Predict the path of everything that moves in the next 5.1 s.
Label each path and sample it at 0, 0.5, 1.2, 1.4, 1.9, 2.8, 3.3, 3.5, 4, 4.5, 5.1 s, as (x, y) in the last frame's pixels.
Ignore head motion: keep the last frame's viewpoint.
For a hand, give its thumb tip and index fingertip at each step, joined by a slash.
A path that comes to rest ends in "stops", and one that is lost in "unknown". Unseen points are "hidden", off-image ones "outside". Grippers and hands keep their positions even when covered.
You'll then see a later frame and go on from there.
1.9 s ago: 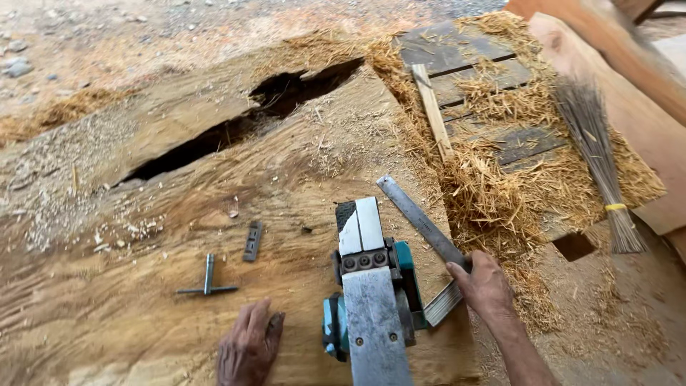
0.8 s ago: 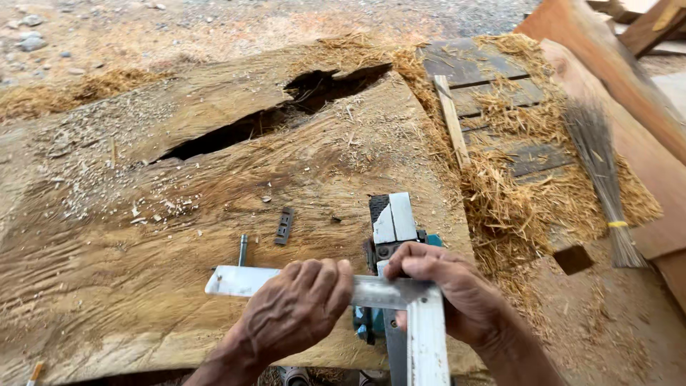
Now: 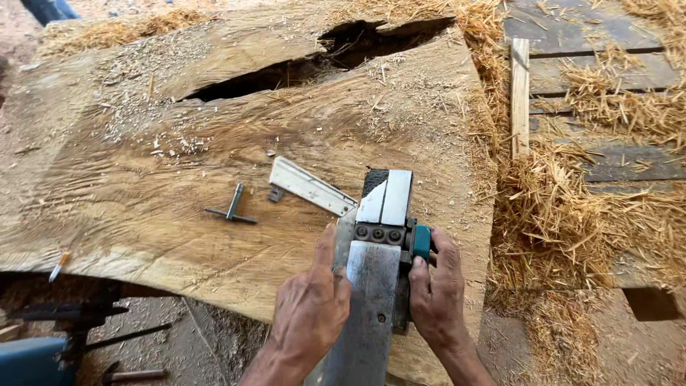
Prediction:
metal try square: (341, 220) (343, 212) (345, 210) (346, 208) (344, 210) (332, 238) (338, 225) (375, 228) (388, 219) (388, 218) (309, 236)
left hand: (343, 280)/(320, 221) (349, 275)/(326, 222) (348, 276)/(329, 219) (348, 275)/(329, 221) (349, 277)/(327, 224) (343, 321)/(318, 272) (339, 284)/(329, 265) (375, 289)/(362, 241) (391, 284)/(377, 231) (391, 288)/(373, 235) (331, 318)/(317, 261)

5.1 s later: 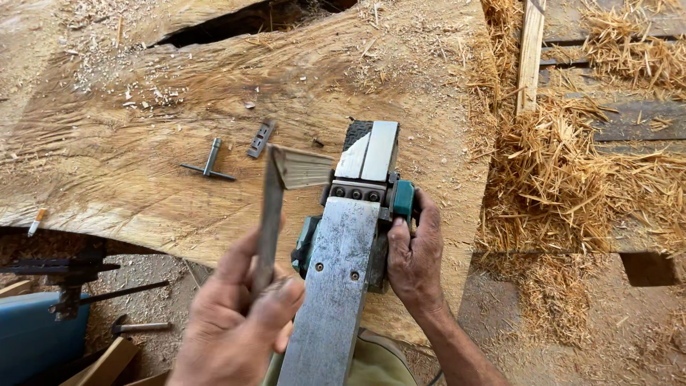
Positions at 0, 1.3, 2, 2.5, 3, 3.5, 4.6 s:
metal try square: (273, 191) (314, 181) (305, 182) (311, 181) (312, 180) (276, 172) (317, 168)
left hand: (294, 277)/(284, 218) (321, 257)/(308, 214) (317, 253)/(305, 216) (321, 256)/(311, 219) (320, 255)/(311, 218) (259, 216)/(280, 215) (323, 234)/(300, 183)

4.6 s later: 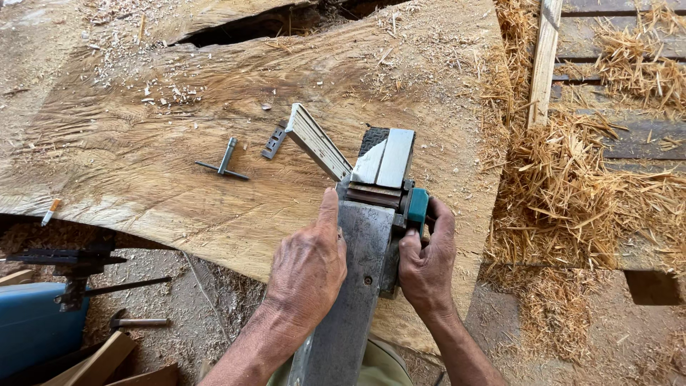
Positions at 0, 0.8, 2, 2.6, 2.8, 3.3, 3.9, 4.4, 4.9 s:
metal try square: (338, 175) (338, 174) (338, 176) (382, 186) (383, 185) (383, 184) (360, 181) (330, 203) (340, 199)
left hand: (341, 240)/(321, 189) (341, 241)/(319, 188) (339, 241)/(322, 187) (373, 260)/(366, 197) (373, 260)/(364, 200) (372, 260)/(365, 197) (356, 231)/(356, 188) (334, 275)/(321, 232) (343, 268)/(335, 222)

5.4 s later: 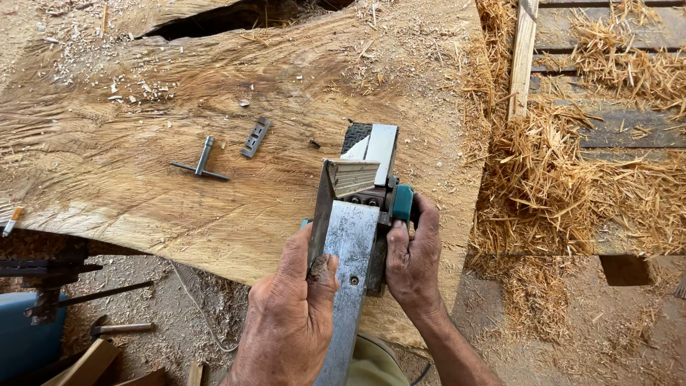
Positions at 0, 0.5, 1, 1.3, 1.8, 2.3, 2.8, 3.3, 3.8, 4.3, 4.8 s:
metal try square: (327, 194) (321, 197) (319, 190) (352, 196) (363, 185) (368, 183) stops
left hand: (334, 265)/(321, 221) (331, 263)/(316, 222) (298, 229)/(316, 211) (346, 243)/(342, 221) (360, 256)/(349, 199) (362, 256)/(351, 201) (361, 251)/(349, 197) stops

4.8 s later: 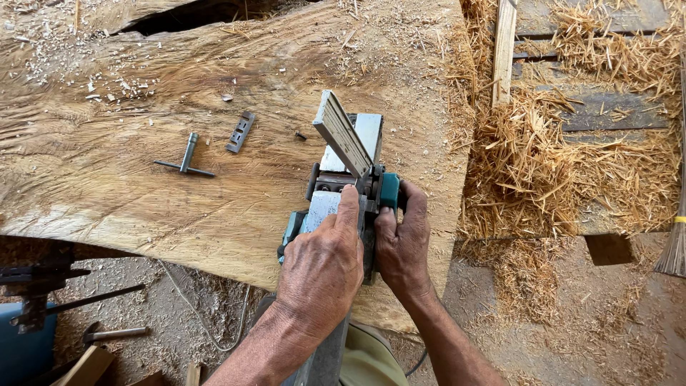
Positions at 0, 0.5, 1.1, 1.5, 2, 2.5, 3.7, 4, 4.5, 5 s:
metal try square: (358, 168) (357, 168) (294, 188) (324, 188) (331, 188) (323, 188) (328, 179) (347, 173) (353, 171) (354, 170)
left hand: (356, 238)/(343, 188) (355, 236)/(342, 183) (308, 274)/(286, 220) (330, 254)/(315, 206) (335, 258)/(319, 213) (330, 256)/(314, 205) (317, 224)/(318, 205) (342, 233)/(334, 220) (348, 240)/(337, 190) (349, 238)/(338, 189)

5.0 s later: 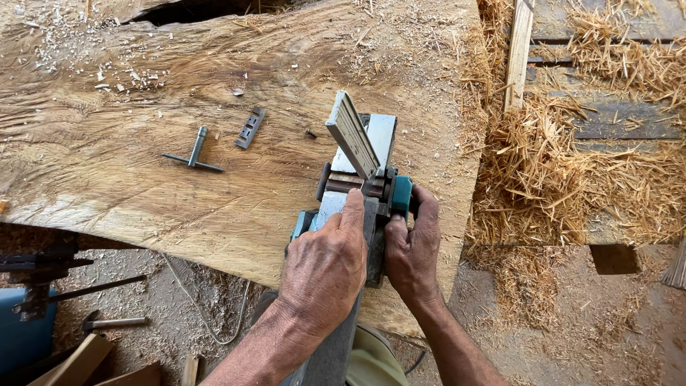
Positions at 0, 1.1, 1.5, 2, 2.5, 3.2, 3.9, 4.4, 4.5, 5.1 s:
metal try square: (366, 172) (317, 171) (318, 171) (318, 170) (310, 181) (312, 189) (314, 186) (311, 184) (314, 183) (296, 165)
left hand: (357, 239)/(348, 190) (325, 235)/(305, 187) (324, 235)/(302, 187) (324, 233)/(303, 188) (307, 220)/(302, 185) (308, 253)/(298, 210) (320, 254)/(301, 201) (319, 259)/(301, 200) (321, 251)/(300, 197) (286, 201)/(298, 186)

